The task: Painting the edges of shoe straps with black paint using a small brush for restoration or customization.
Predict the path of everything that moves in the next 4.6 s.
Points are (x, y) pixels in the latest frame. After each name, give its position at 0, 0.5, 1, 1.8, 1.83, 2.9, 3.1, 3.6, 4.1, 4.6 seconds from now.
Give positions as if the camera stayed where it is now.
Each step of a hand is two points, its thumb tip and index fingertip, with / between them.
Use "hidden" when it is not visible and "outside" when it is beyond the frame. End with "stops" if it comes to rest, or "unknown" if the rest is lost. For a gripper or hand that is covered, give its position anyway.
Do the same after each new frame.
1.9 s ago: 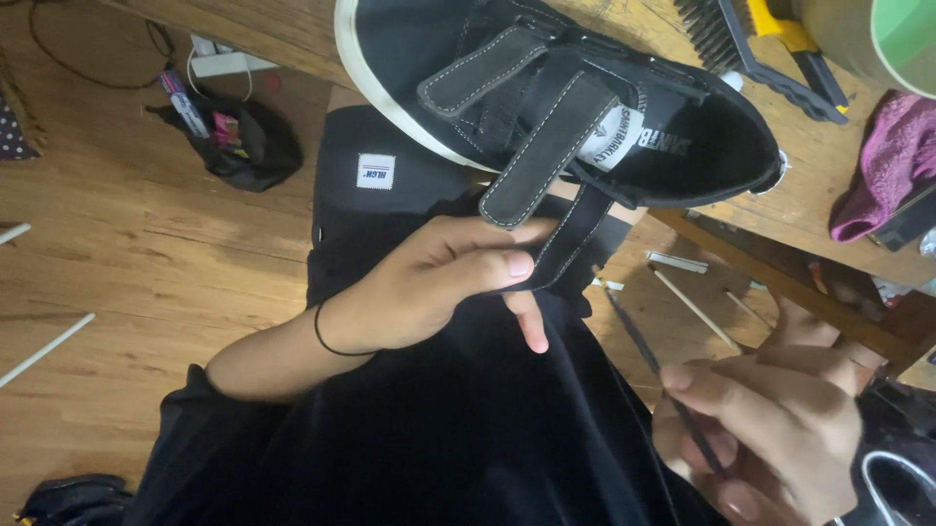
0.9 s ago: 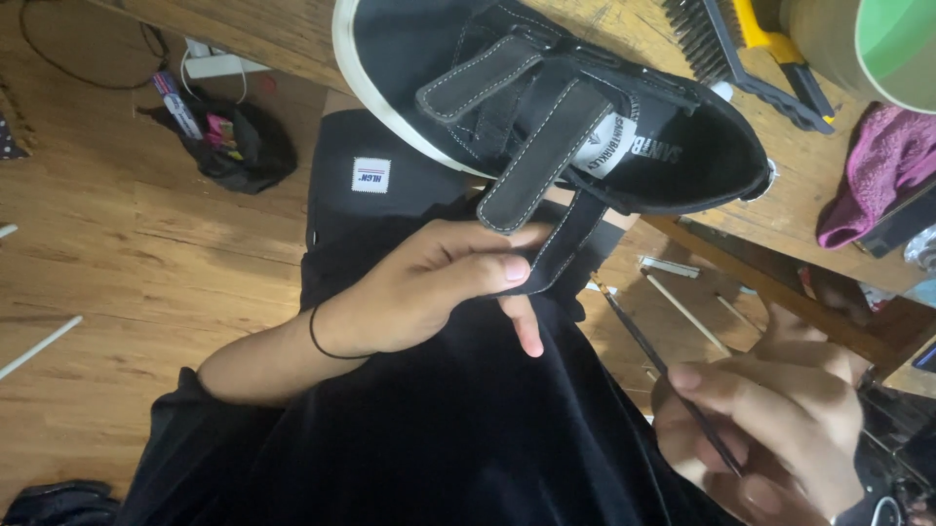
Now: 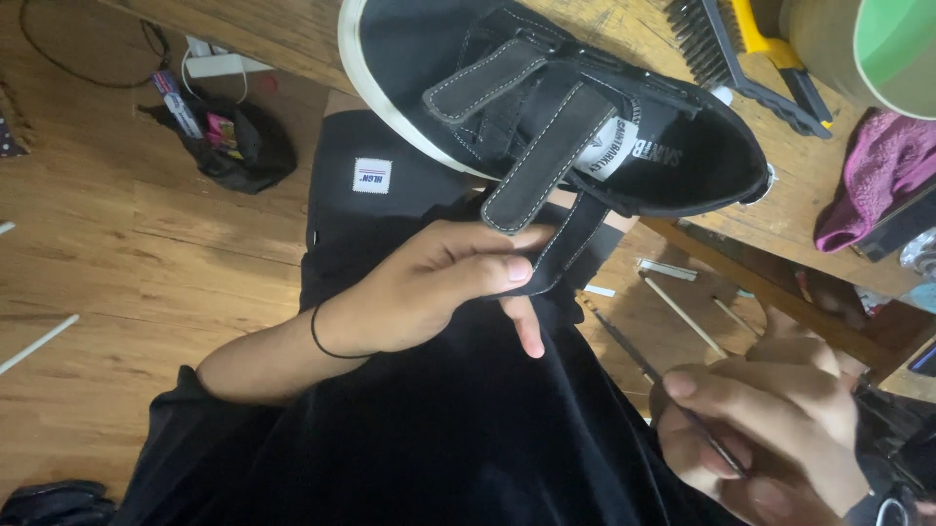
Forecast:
thin black paintbrush: (667, 392) (666, 391) (674, 390) (674, 393) (674, 396) (686, 377) (690, 387) (692, 387) (692, 386) (762, 282)
left hand: (525, 264)/(550, 331) (527, 263)/(547, 334) (528, 262)/(559, 325) (526, 262)/(551, 332) (526, 262)/(549, 334) (526, 260)/(557, 324) (527, 263)/(545, 332) (527, 262)/(564, 313) (526, 263)/(574, 294) (530, 265)/(561, 308)
right hand: (704, 384)/(685, 368) (713, 381)/(693, 385) (698, 377)/(692, 375) (697, 375)/(696, 374) (691, 378)/(694, 370) (725, 370)/(704, 363) (719, 370)/(722, 381) (739, 373)/(712, 352) (735, 379)/(712, 374) (838, 284)/(905, 272)

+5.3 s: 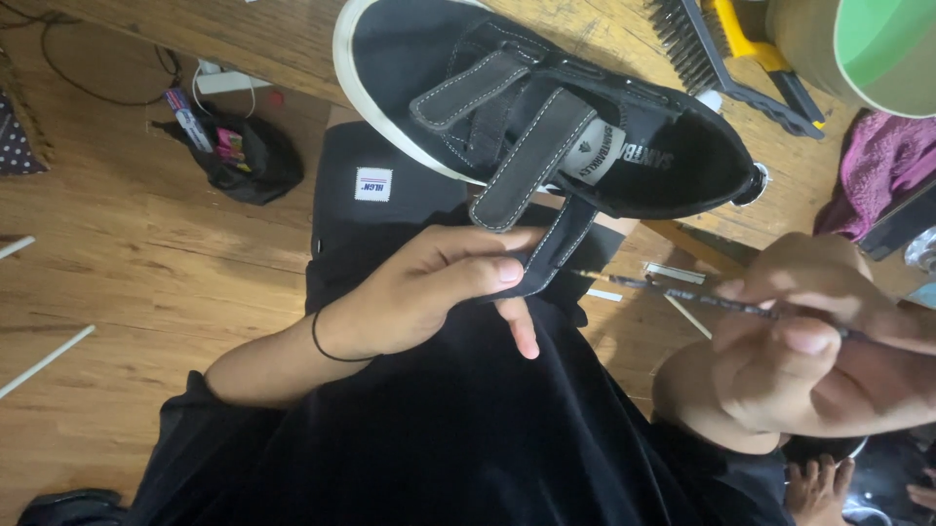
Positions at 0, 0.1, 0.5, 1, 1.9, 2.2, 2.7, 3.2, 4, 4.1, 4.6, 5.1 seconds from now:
thin black paintbrush: (746, 308) (736, 314) (757, 319) (736, 330) (795, 362) (797, 352) (751, 325) (746, 359) (802, 296) (823, 310) (807, 300) (809, 293)
black sneaker with velcro straps: (544, 111) (544, 110) (544, 110) (546, 109) (549, 115) (561, 128) (561, 128) (561, 128) (561, 128) (561, 128) (553, 125) (547, 125)
left hand: (518, 265)/(543, 329) (517, 264)/(545, 330) (513, 262)/(561, 288) (514, 266)/(572, 275) (458, 246)/(537, 224) (226, 481)/(261, 446) outside outside outside (352, 312)/(385, 320) (462, 244)/(512, 293) (485, 274)/(530, 294)
right hand: (809, 321)/outside (800, 321)/(926, 316) (836, 344)/(870, 312) (789, 340)/outside (909, 460)/(862, 405) (877, 418)/(836, 376) (805, 382)/(786, 371) (794, 412)/(776, 392) (829, 344)/(836, 341) (845, 358)/(851, 350) (815, 302)/(822, 322) (823, 296)/(827, 316)

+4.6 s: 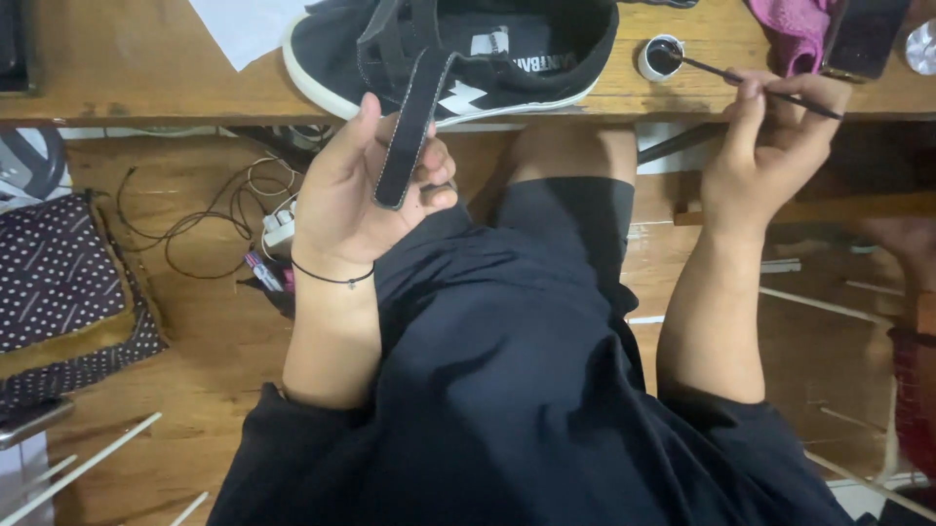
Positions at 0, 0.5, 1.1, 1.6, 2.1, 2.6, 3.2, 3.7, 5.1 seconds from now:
thin black paintbrush: (752, 85) (754, 82) (828, 14) (601, 137) (592, 117) (588, 141) (594, 129) (591, 167) (594, 151)
left hand: (372, 100)/(429, 132) (405, 128)/(452, 138) (413, 140)/(458, 151) (415, 149)/(459, 158) (414, 150)/(459, 157) (413, 154)/(456, 160) (415, 165)/(441, 144) (412, 174)/(431, 182) (418, 185)/(430, 187)
right hand: (763, 84)/(777, 92) (769, 78)/(783, 89) (872, 68)/(867, 52) (620, 127)/(667, 118) (599, 115)/(646, 105) (597, 130)/(643, 127) (607, 123)/(653, 122) (601, 159)/(644, 157) (596, 151)/(643, 145)

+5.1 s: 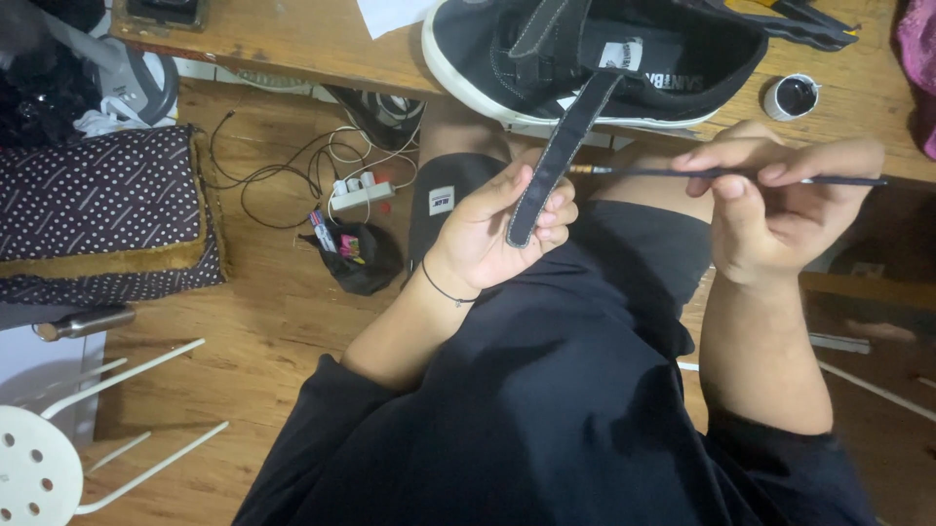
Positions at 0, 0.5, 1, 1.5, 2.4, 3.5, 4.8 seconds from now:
thin black paintbrush: (720, 174) (715, 179) (714, 179) (731, 177) (726, 171) (761, 171) (767, 190)
left hand: (532, 174)/(544, 178) (532, 177)/(541, 185) (533, 178)/(545, 182) (534, 179)/(548, 180) (533, 181)/(549, 181) (530, 168)/(546, 175) (486, 122)/(524, 130)
right hand: (722, 175)/(776, 177) (725, 176)/(782, 180) (717, 179)/(776, 183) (744, 176)/(796, 175) (730, 175)/(785, 175) (791, 165)/(832, 170) (837, 194)/(798, 187)

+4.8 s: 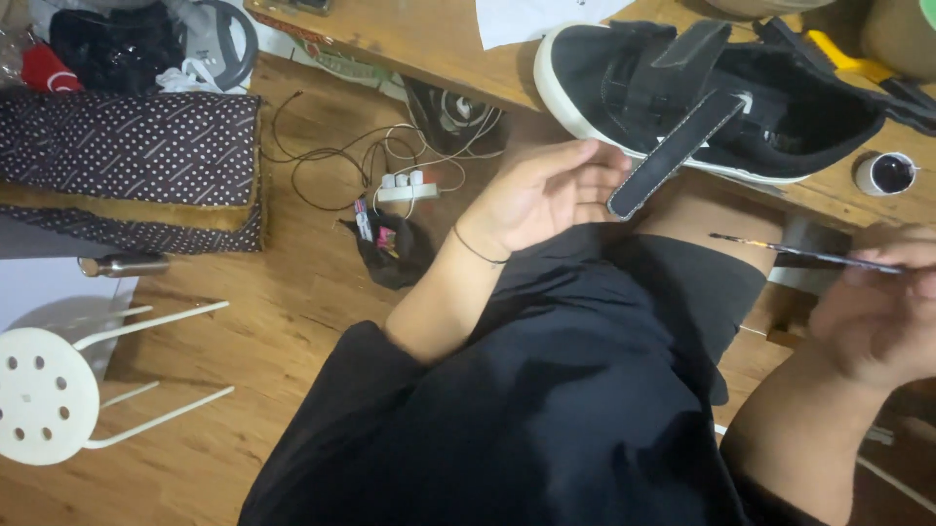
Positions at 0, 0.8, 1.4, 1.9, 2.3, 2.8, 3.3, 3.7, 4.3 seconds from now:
thin black paintbrush: (848, 262) (888, 256) (851, 263) (819, 264) (826, 264) (825, 263) (815, 270) (814, 269) (827, 266)
left hand: (593, 148)/(627, 162) (645, 137)/(674, 162) (639, 185)/(662, 192) (632, 206)/(660, 204) (633, 211)/(661, 205) (634, 213)/(662, 203) (633, 212)/(659, 206) (636, 213)/(660, 210) (638, 216)/(667, 206)
right hand: (926, 278)/(882, 264) outside/(918, 287) (923, 285)/(867, 263) (855, 272)/(897, 287) (856, 278)/(901, 286) (855, 279)/(906, 294) (857, 285)/(890, 294) (853, 263)/(899, 269) (870, 267)/(905, 273)

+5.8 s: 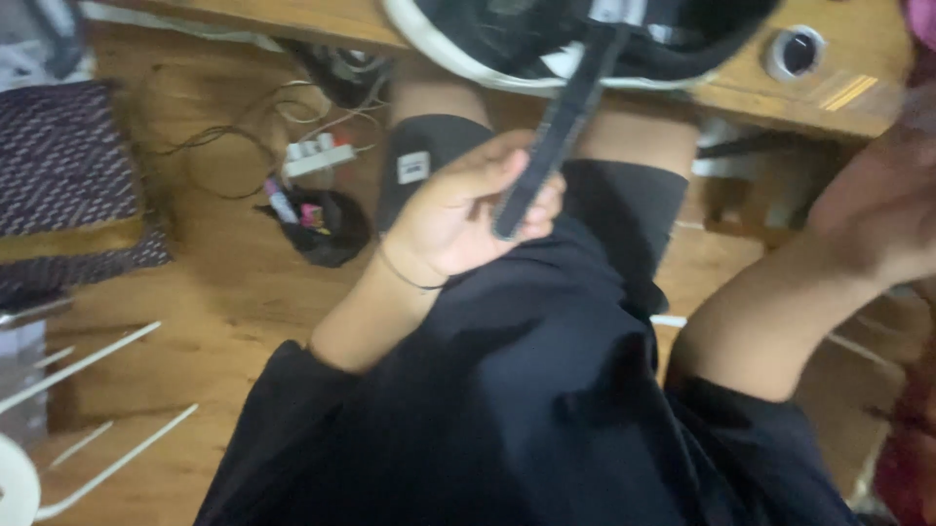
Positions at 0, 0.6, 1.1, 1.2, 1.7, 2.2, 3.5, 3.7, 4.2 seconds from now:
thin black paintbrush: (892, 73) (918, 92) outside outside (742, 189) (730, 157) (740, 149) (731, 150) (741, 141)
black sneaker with velcro straps: (579, 26) (582, 17) (585, 17) (576, 21) (576, 21) (576, 20) (582, 15) (582, 16) (583, 1)
right hand: outside/(834, 159) outside outside outside (779, 180)/(826, 169) (754, 153)/(804, 142) (764, 138)/(812, 132) (758, 131)/(802, 135) (762, 121)/(813, 116)

